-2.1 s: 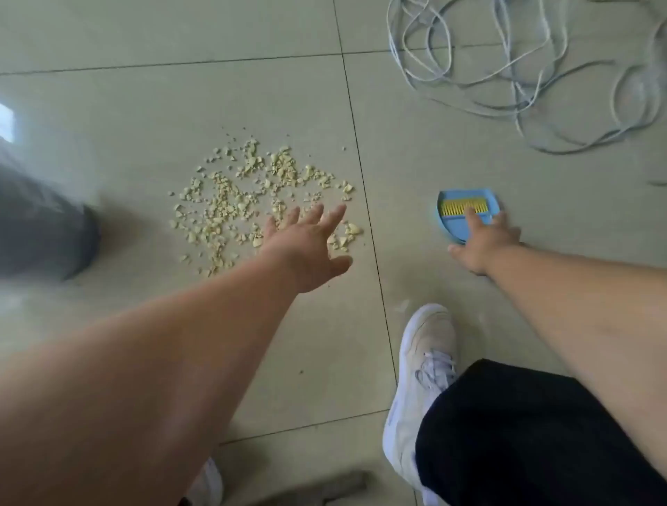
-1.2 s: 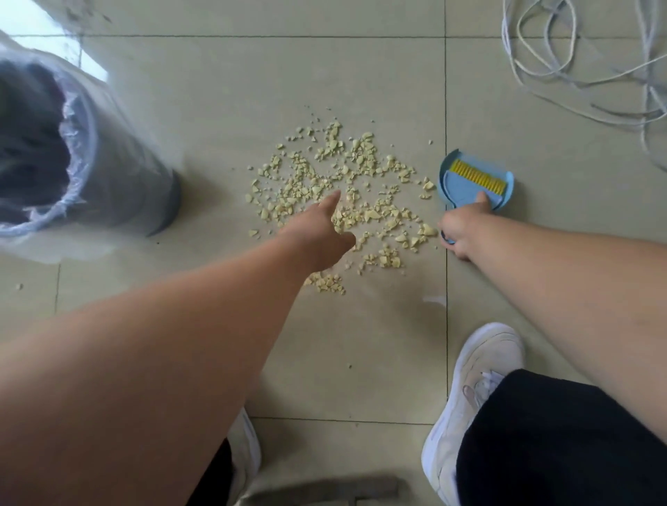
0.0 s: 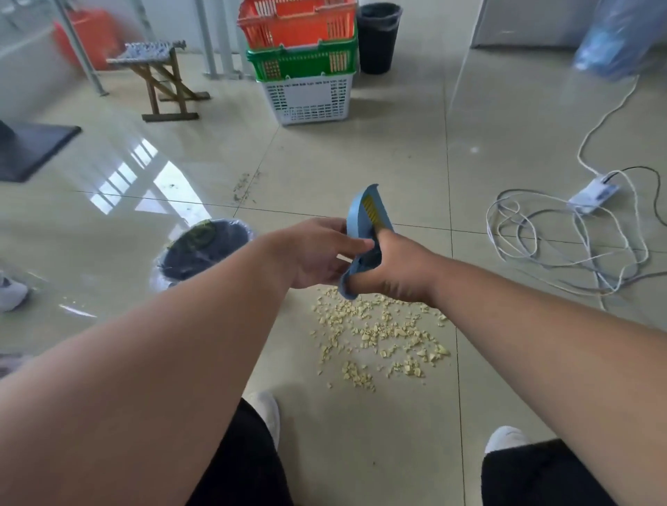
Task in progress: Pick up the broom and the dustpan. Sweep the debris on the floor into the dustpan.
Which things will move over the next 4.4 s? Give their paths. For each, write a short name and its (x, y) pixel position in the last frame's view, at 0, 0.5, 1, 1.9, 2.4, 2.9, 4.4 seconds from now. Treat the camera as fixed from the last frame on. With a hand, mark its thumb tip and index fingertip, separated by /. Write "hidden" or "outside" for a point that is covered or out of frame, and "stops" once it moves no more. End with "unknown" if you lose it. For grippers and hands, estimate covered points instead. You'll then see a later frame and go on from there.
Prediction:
small blue dustpan: (364, 224) (343, 233) (286, 324) (282, 408) (281, 408) (280, 408) (284, 364)
blue hand broom with yellow bristles: (374, 219) (395, 238) (368, 337) (350, 388) (358, 361) (326, 402) (340, 334)
pile of pale yellow debris flakes: (375, 332) (375, 332) (375, 332) (375, 332) (375, 332) (375, 332) (371, 306)
left hand: (367, 248)/(372, 241) (328, 250)/(329, 250) (262, 331)/(264, 341) (258, 412)/(250, 425) unknown
right hand: (342, 288)/(354, 241) (405, 267)/(400, 255) (374, 326)/(396, 336) (358, 381)/(371, 381) (363, 360)/(378, 355) (343, 394)/(344, 389) (357, 330)/(359, 333)

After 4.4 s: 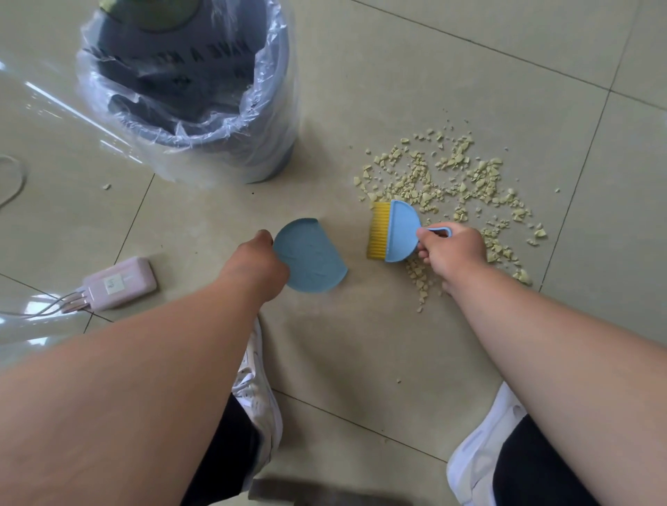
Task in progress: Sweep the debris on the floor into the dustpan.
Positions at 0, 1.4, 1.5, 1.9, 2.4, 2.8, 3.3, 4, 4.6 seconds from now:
small blue dustpan: (308, 257) (310, 222) (314, 222) (312, 216) (314, 230) (318, 224) (320, 243) (317, 259) (315, 260)
blue hand broom with yellow bristles: (394, 231) (411, 195) (421, 206) (396, 188) (405, 211) (399, 192) (414, 207) (383, 229) (356, 252)
pile of pale yellow debris flakes: (448, 198) (455, 204) (459, 205) (459, 193) (457, 203) (453, 199) (456, 224) (467, 204) (460, 208)
left hand: (275, 265)/(269, 252) (300, 244)/(278, 196) (302, 242)/(283, 196) (288, 231)/(271, 193) (280, 239)/(283, 213) (285, 233)/(285, 206) (285, 248)/(281, 247) (291, 261)/(280, 270) (293, 257)/(281, 253)
right hand: (420, 230)/(422, 236) (433, 209)/(453, 227) (444, 223)/(455, 247) (422, 207)/(422, 230) (434, 212)/(452, 220) (435, 207)/(433, 225) (449, 204)/(450, 219) (407, 227)/(412, 233) (353, 252)/(359, 254)

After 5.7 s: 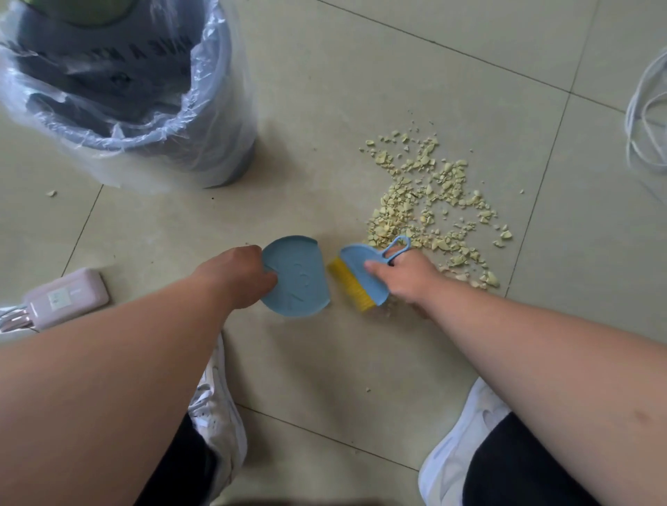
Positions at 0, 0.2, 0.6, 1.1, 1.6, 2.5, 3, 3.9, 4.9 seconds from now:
small blue dustpan: (295, 276) (307, 285) (319, 278) (325, 291) (325, 295) (334, 286) (329, 283) (320, 290) (316, 301)
blue hand broom with yellow bristles: (361, 275) (372, 286) (394, 285) (409, 262) (421, 312) (537, 266) (471, 258) (472, 275) (431, 269)
pile of pale yellow debris flakes: (427, 209) (422, 214) (425, 208) (423, 208) (424, 209) (422, 218) (416, 218) (417, 216) (417, 208)
left hand: (270, 271)/(256, 265) (282, 277)/(269, 271) (296, 274)/(282, 266) (295, 292)/(289, 277) (295, 294)/(291, 281) (297, 295)/(296, 297) (293, 293)/(292, 292) (282, 298)/(280, 299) (276, 305)/(275, 307)
right hand: (366, 263)/(372, 273) (379, 274)/(387, 284) (396, 273)/(401, 278) (415, 251)/(421, 252) (417, 300)/(424, 301) (538, 275)/(544, 277) (479, 263)/(480, 266) (471, 280)/(478, 281) (449, 268)/(458, 264)

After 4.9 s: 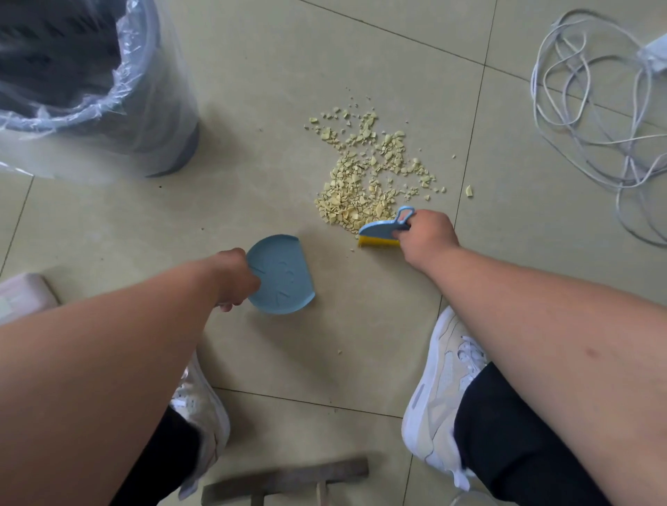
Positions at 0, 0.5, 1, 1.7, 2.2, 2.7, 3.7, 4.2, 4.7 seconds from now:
small blue dustpan: (279, 274) (276, 265) (270, 226) (267, 210) (270, 193) (279, 183) (262, 172) (265, 172) (264, 177)
blue hand broom with yellow bristles: (382, 232) (474, 198) (506, 196) (431, 178) (476, 154) (401, 140) (402, 122) (366, 102) (397, 103)
left hand: (241, 283)/(240, 286) (239, 276)/(237, 278) (236, 246)/(230, 230) (237, 210)/(242, 194) (238, 196)/(240, 156) (245, 182)/(253, 137) (250, 192)/(237, 129) (251, 189)/(244, 135) (250, 194)/(237, 135)
right hand: (397, 228)/(405, 224) (484, 200)/(479, 206) (511, 200)/(508, 205) (443, 184)/(442, 197) (485, 164)/(483, 170) (417, 145)/(414, 151) (415, 130)/(416, 134) (382, 107)/(381, 119) (407, 116)/(408, 116)

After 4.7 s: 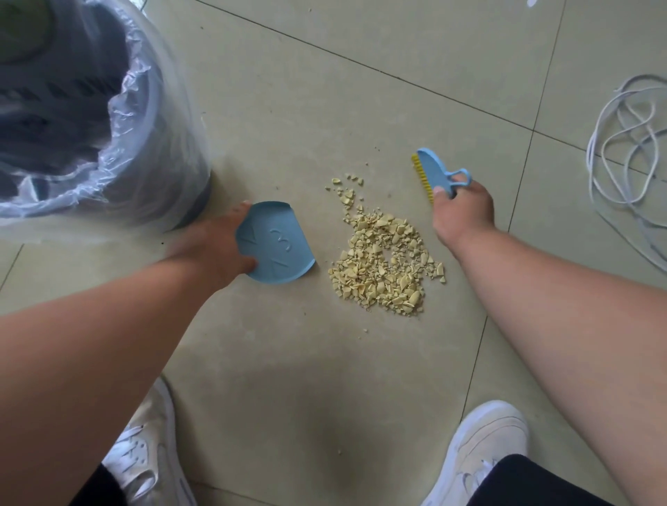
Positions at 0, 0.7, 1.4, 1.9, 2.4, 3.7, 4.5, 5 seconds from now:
small blue dustpan: (274, 243) (272, 245) (274, 245) (282, 238) (270, 263) (263, 278) (279, 272) (270, 273)
blue hand broom with yellow bristles: (431, 172) (350, 170) (516, 182) (376, 172) (368, 205) (343, 254) (385, 233) (368, 216)
pile of pale yellow debris flakes: (381, 259) (381, 258) (381, 264) (380, 263) (373, 270) (370, 285) (376, 275) (374, 276)
left hand: (256, 262)/(250, 196) (257, 263)/(241, 197) (259, 264)/(241, 197) (267, 257)/(253, 189) (247, 272)/(239, 213) (238, 285)/(239, 228) (254, 277)/(260, 223) (233, 266)/(248, 222)
right hand: (443, 188)/(443, 186) (379, 179)/(354, 167) (527, 208)/(518, 197) (394, 191)/(381, 169) (389, 218)/(371, 203) (375, 250)/(344, 246) (413, 245)/(390, 227) (396, 221)/(372, 211)

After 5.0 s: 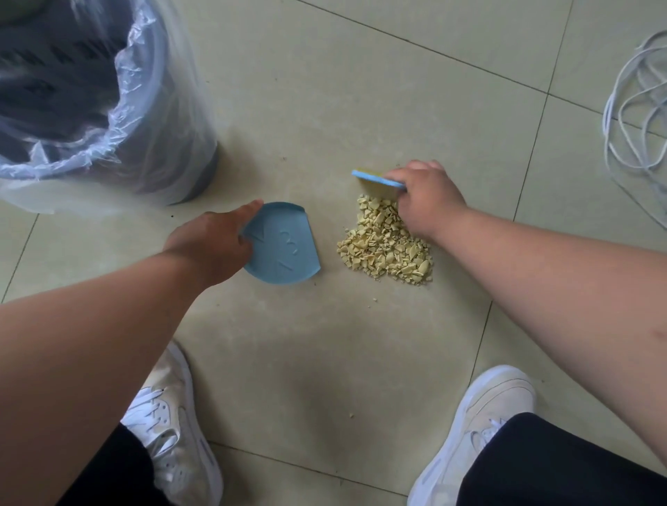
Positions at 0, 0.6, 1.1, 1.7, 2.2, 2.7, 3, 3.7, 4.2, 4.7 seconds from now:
small blue dustpan: (280, 243) (280, 244) (285, 240) (283, 253) (292, 256) (290, 260) (297, 251) (298, 247) (311, 247) (303, 256)
blue hand broom with yellow bristles: (377, 184) (454, 179) (430, 211) (467, 238) (451, 218) (437, 210) (420, 212) (423, 208) (421, 205) (427, 209)
left hand: (244, 236)/(256, 193) (241, 240)/(248, 192) (243, 239)/(257, 223) (239, 253)/(257, 238) (252, 257)/(268, 236) (255, 253)/(259, 243) (255, 242)/(255, 232) (293, 268)/(295, 215) (314, 270)/(286, 195) (299, 297)/(284, 201)
right hand: (406, 188)/(381, 179) (475, 192)/(470, 190) (453, 223)/(437, 220) (472, 263)/(468, 257) (457, 229)/(454, 242) (444, 220)/(439, 226) (424, 229)/(416, 220) (432, 222)/(428, 216) (432, 220)/(426, 216) (436, 225)/(431, 219)

